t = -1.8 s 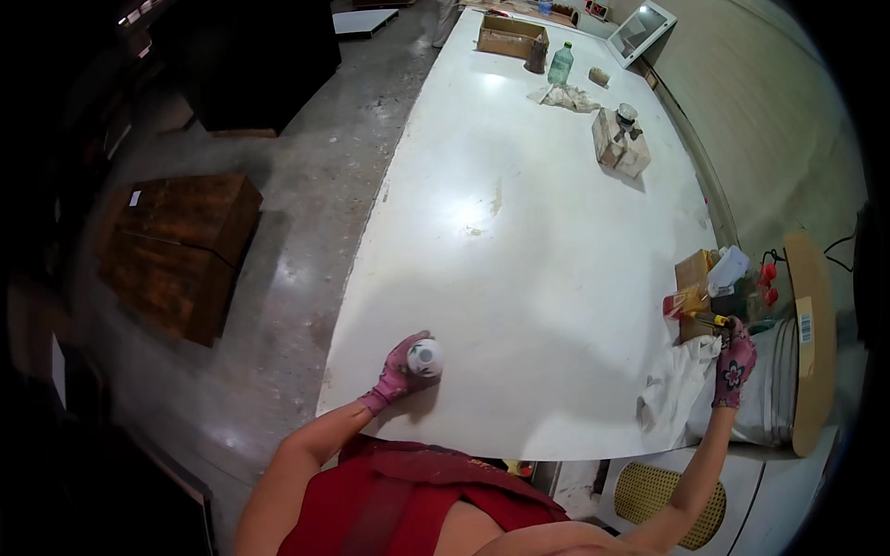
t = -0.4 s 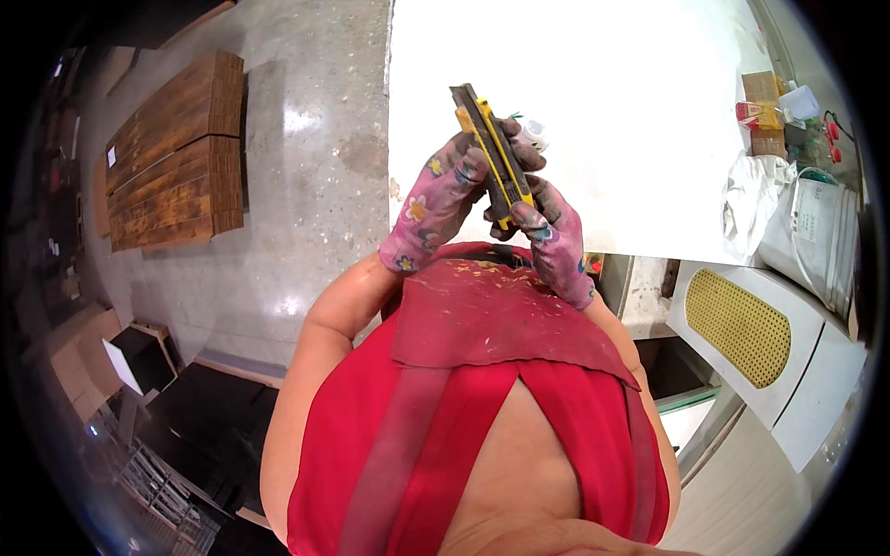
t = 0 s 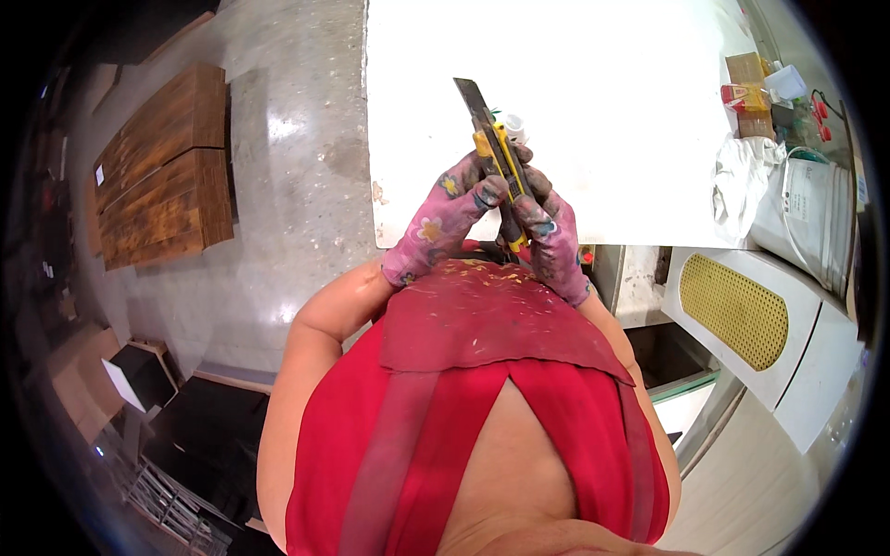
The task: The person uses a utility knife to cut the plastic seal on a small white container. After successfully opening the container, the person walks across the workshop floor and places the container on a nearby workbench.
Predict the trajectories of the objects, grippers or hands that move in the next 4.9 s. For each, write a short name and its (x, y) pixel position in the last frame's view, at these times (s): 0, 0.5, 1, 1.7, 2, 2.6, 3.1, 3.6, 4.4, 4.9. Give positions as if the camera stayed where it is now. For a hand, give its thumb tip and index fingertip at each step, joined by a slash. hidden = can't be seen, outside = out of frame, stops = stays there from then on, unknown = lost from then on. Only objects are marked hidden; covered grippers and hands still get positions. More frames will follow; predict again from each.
white plastic bottle with palm print: (510, 131) (510, 131) (510, 131) (510, 131) (531, 138) (525, 127) (525, 124) stops
yellow and black utility knife: (496, 164) (537, 178) (563, 207) (603, 225) (605, 231) (599, 204) (562, 178) (545, 160) (548, 152) (548, 150)
left hand: (505, 175)/(521, 154) (548, 208)/(561, 185) (563, 201)/(580, 202) (506, 180)/(465, 90) (524, 166)/(520, 109) (510, 153)/(509, 108) (513, 155)/(510, 106) (508, 151)/(498, 99) stops
right hand: (523, 197)/(508, 170) (552, 206)/(529, 199) (572, 223)/(553, 219) (607, 230)/(597, 209) (608, 223)/(601, 209) (593, 208)/(598, 196) (559, 191)/(561, 162) (543, 173)/(549, 146) (547, 163)/(552, 144) (544, 165)/(551, 143)

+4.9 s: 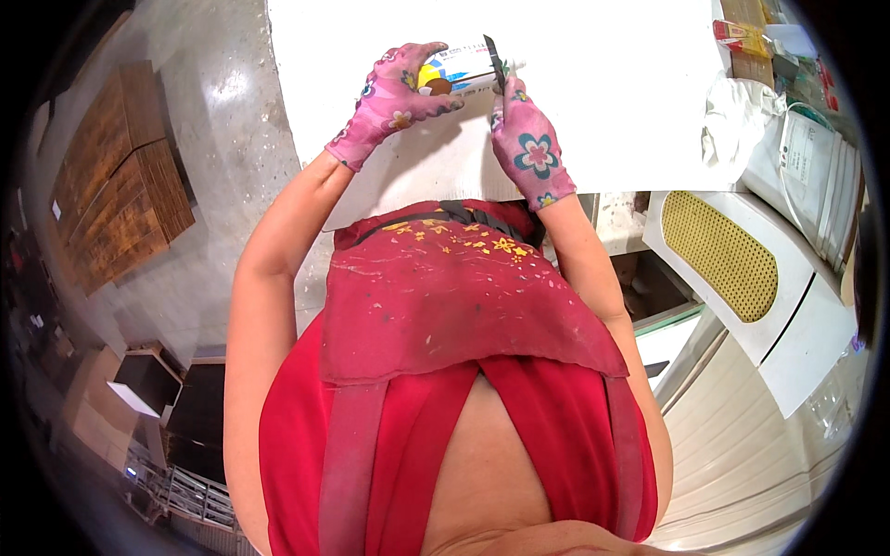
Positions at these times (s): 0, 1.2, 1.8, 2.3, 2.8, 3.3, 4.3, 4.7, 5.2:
yellow and black utility knife: (503, 95) (503, 86) (503, 80) (503, 74) (506, 74) (507, 99) (505, 94) (505, 71) (508, 73)
left hand: (455, 101)/(442, 45) (457, 94)/(455, 43) (459, 91)/(458, 48) (457, 91)/(457, 47) (463, 91)/(456, 50) (465, 90)/(457, 49) (464, 94)/(457, 49) (468, 91)/(461, 49) (463, 99)/(461, 56)
right hand: (499, 113)/(507, 84) (496, 108)/(506, 93) (501, 106)/(508, 98) (498, 97)/(506, 83) (501, 99)/(511, 88) (504, 115)/(515, 102) (501, 111)/(511, 101) (502, 92)/(509, 85) (502, 95)/(512, 87)

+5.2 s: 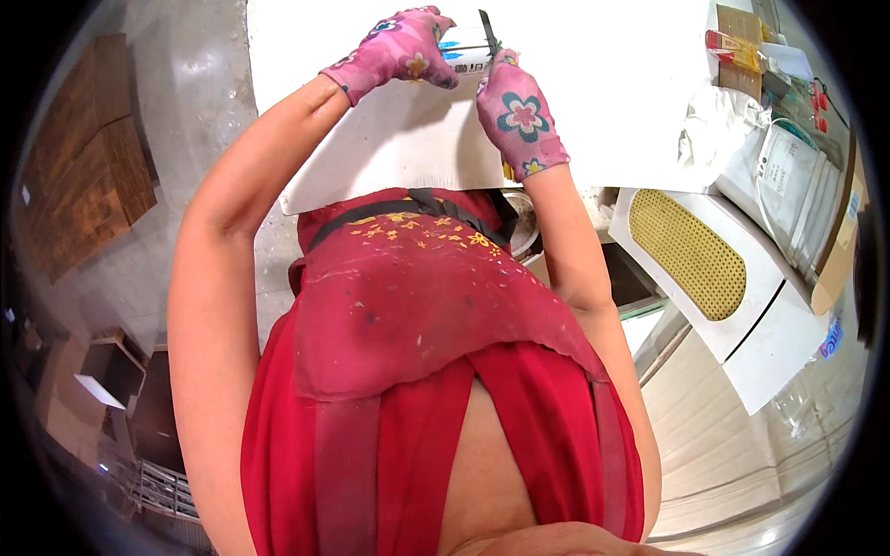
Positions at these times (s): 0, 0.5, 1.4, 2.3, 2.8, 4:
white plastic bottle with palm print: (463, 51) (461, 48) (462, 41) (465, 46) (467, 55) (466, 83)
yellow and black utility knife: (495, 58) (489, 52) (492, 56) (498, 75) (498, 86) (513, 120)
left hand: (446, 81)/(448, 38) (444, 68)/(450, 21) (445, 65)/(449, 35) (450, 66)/(449, 35) (448, 70)/(450, 44) (446, 103)/(467, 47)
right hand: (486, 80)/(498, 73) (483, 73)/(491, 63) (483, 77)/(494, 66) (487, 86)/(495, 77) (491, 101)/(498, 98) (509, 120)/(512, 106)

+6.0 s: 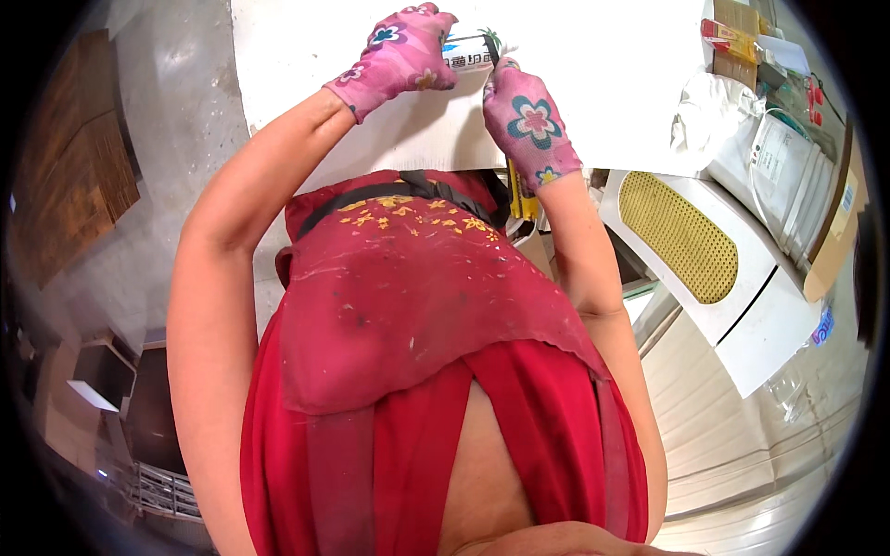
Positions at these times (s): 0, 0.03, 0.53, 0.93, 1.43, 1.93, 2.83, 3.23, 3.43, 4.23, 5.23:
white plastic bottle with palm print: (463, 50) (462, 51) (475, 71) (474, 65) (474, 62) (469, 56) (472, 64) (478, 68) (479, 65) (480, 66) (489, 62)
yellow and black utility knife: (506, 118) (507, 119) (533, 122) (517, 127) (511, 117) (546, 138) (535, 136) (556, 144) (559, 142) (559, 142) (582, 116)
left hand: (449, 70)/(447, 31) (450, 71)/(448, 31) (454, 83)/(459, 52) (455, 81)/(459, 46) (457, 84)/(462, 42) (459, 76)/(463, 25) (453, 85)/(471, 30) (457, 85)/(476, 34) (457, 85)/(476, 32) (459, 85)/(476, 33) (465, 77)/(475, 36)
right hand: (492, 87)/(500, 86) (493, 88)/(500, 86) (508, 84)/(508, 87) (502, 87)/(508, 89) (500, 87)/(507, 88) (541, 109)/(539, 98) (522, 92)/(522, 89) (536, 94)/(523, 98) (538, 91)/(527, 95) (532, 90)/(532, 95) (535, 73)/(539, 86)

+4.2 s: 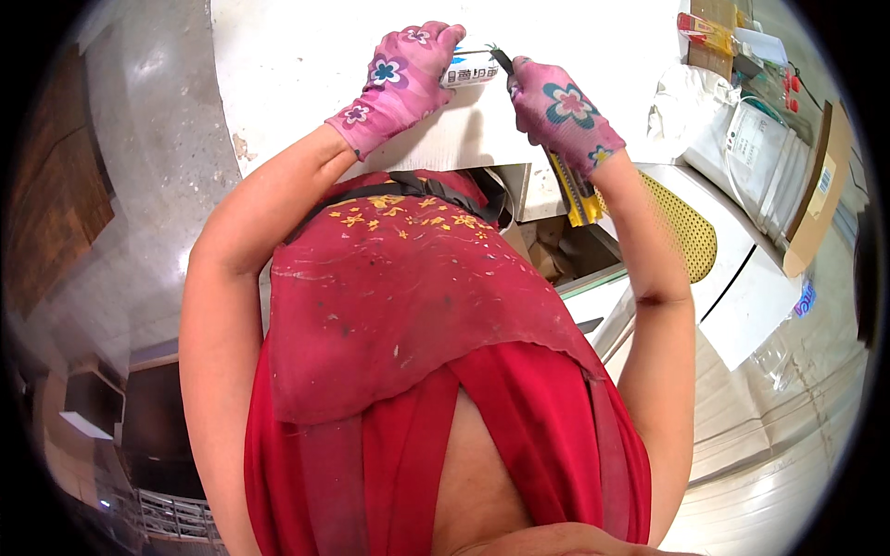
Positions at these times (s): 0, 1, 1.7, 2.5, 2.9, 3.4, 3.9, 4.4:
white plastic bottle with palm print: (466, 64) (474, 60) (466, 45) (456, 40) (456, 43) (461, 56) (462, 57) (454, 47)
yellow and black utility knife: (547, 139) (571, 113) (519, 114) (506, 114) (506, 118) (519, 146) (519, 141) (521, 167)
left hand: (444, 84)/(462, 32) (449, 76)/(460, 35) (461, 73)/(452, 29) (459, 70)/(449, 20) (454, 75)/(449, 25) (458, 85)/(454, 30) (458, 84)/(454, 34) (443, 80)/(439, 19)
right hand: (520, 88)/(519, 93) (524, 72)/(527, 84) (499, 64)/(502, 60) (491, 68)/(495, 62) (489, 74)/(497, 69) (500, 90)/(501, 88) (499, 86)/(504, 79) (517, 137)/(509, 137)

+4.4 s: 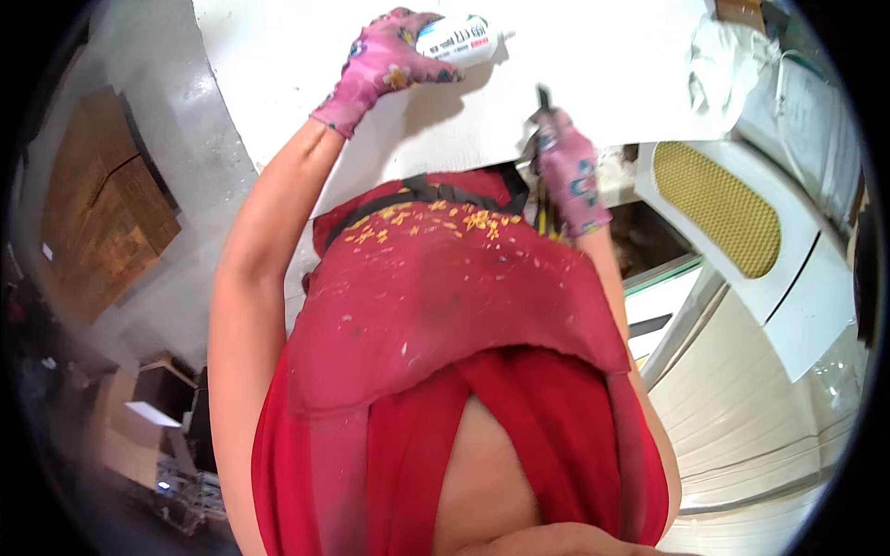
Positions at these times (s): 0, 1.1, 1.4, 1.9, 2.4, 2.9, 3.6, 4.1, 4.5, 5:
white plastic bottle with palm print: (455, 42) (450, 59) (451, 61) (454, 58) stops
yellow and black utility knife: (547, 156) (513, 111) (511, 120) (519, 136) (513, 127) (508, 118) (506, 116) (504, 117) (504, 121) (535, 133)
left hand: (450, 77)/(433, 17) (438, 87)/(436, 36) (438, 88)/(442, 37) (446, 86)/(440, 31) (448, 81)/(440, 30) (453, 82)/(436, 30) (458, 81)/(439, 31) (456, 85)/(440, 34) (453, 87)/(439, 36) (444, 83)/(436, 20)
right hand: (536, 124)/(530, 124) (508, 88)/(511, 79) (498, 87)/(505, 80) (497, 89)/(504, 81) (489, 76)/(498, 70) (485, 76)/(497, 68) (488, 81)/(500, 71) (487, 85)/(497, 74) (484, 81)/(494, 72) (525, 86)/(518, 85)

